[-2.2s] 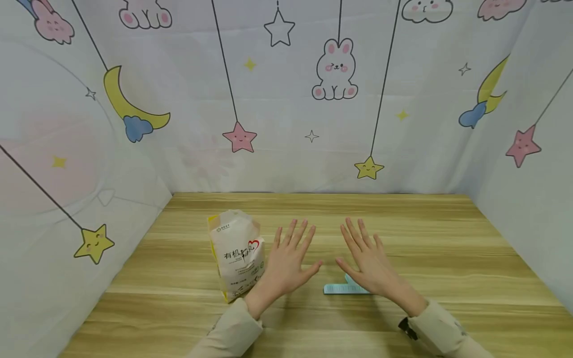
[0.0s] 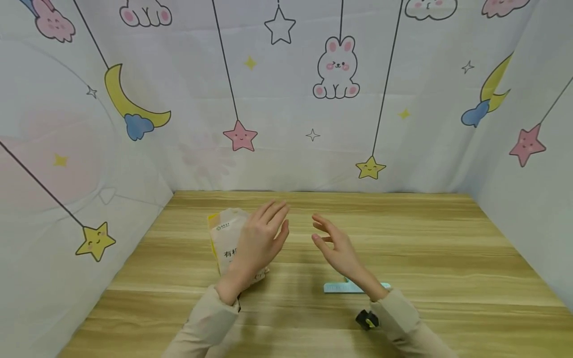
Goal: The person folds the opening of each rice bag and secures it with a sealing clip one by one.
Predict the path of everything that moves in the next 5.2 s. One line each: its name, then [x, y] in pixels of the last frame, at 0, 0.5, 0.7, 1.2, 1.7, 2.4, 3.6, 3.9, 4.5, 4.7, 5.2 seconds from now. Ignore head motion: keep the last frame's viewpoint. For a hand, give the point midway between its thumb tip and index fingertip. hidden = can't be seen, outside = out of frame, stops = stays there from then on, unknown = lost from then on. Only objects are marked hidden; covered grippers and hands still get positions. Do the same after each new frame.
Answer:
white and yellow rice bag: [231, 251] [231, 251] [231, 251] [231, 251] [231, 251] [249, 255] [249, 256] stops
left hand: [283, 213] [271, 205] [266, 202] [253, 199] [249, 208] [243, 215] [248, 217] [249, 215] [251, 221] [251, 223] [249, 226]
right hand: [307, 224] [297, 222] [292, 220] [278, 215] [262, 214] [250, 217] [250, 222] [253, 219] [252, 222] [252, 224] [250, 226]

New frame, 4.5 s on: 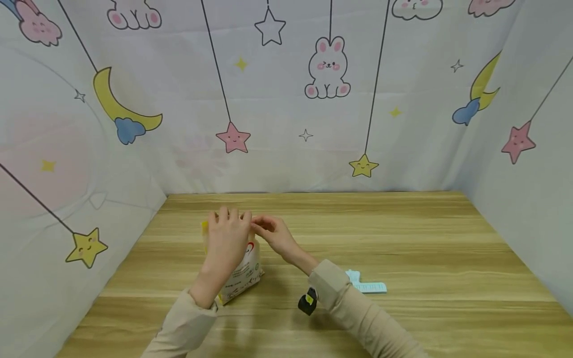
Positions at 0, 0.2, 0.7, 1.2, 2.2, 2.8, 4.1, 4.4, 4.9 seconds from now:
left hand: [244, 223] [244, 225] [242, 228] [244, 228] [233, 229] [233, 224] stops
right hand: [245, 224] [245, 226] [243, 228] [244, 230] [246, 233] [246, 232] [250, 234] [253, 236] [268, 234]

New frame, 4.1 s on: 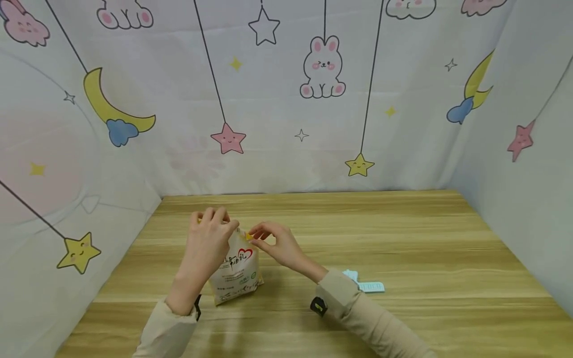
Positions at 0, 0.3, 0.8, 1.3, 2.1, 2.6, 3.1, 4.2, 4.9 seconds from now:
light blue sealing clip: [361, 284] [361, 284] [361, 284] [361, 284] [361, 284] [361, 284] [361, 284] [344, 282] [343, 279]
right hand: [246, 237] [248, 238] [264, 237] [283, 244] [315, 257] [327, 260] [334, 267] [340, 278] [341, 275]

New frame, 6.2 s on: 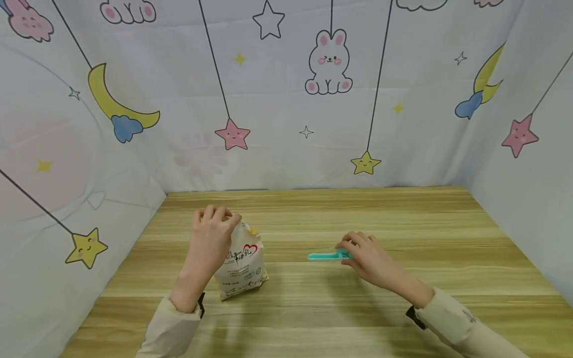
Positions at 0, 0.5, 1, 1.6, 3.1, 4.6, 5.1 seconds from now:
light blue sealing clip: [340, 256] [331, 244] [317, 228] [304, 216] [269, 213] [253, 218] [251, 219]
right hand: [333, 255] [325, 243] [314, 227] [304, 215] [272, 205] [257, 213] [254, 213]

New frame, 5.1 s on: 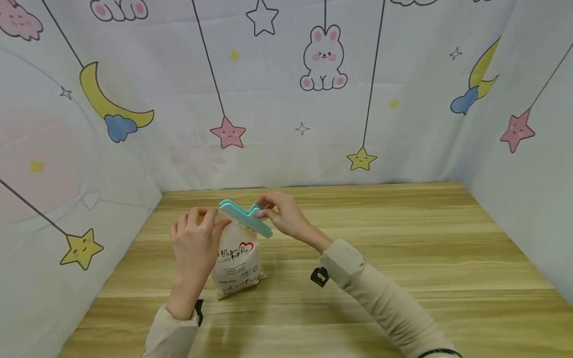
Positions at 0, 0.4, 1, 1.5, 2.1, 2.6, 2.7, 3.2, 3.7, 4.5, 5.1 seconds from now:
left hand: [222, 216] [219, 217] [218, 218] [215, 217] [216, 216] [215, 214] [215, 212] [222, 207] [228, 205] [231, 210] [226, 210]
right hand: [251, 211] [249, 210] [246, 211] [243, 211] [242, 212] [242, 212] [242, 212] [243, 210] [246, 215] [245, 228] [246, 228]

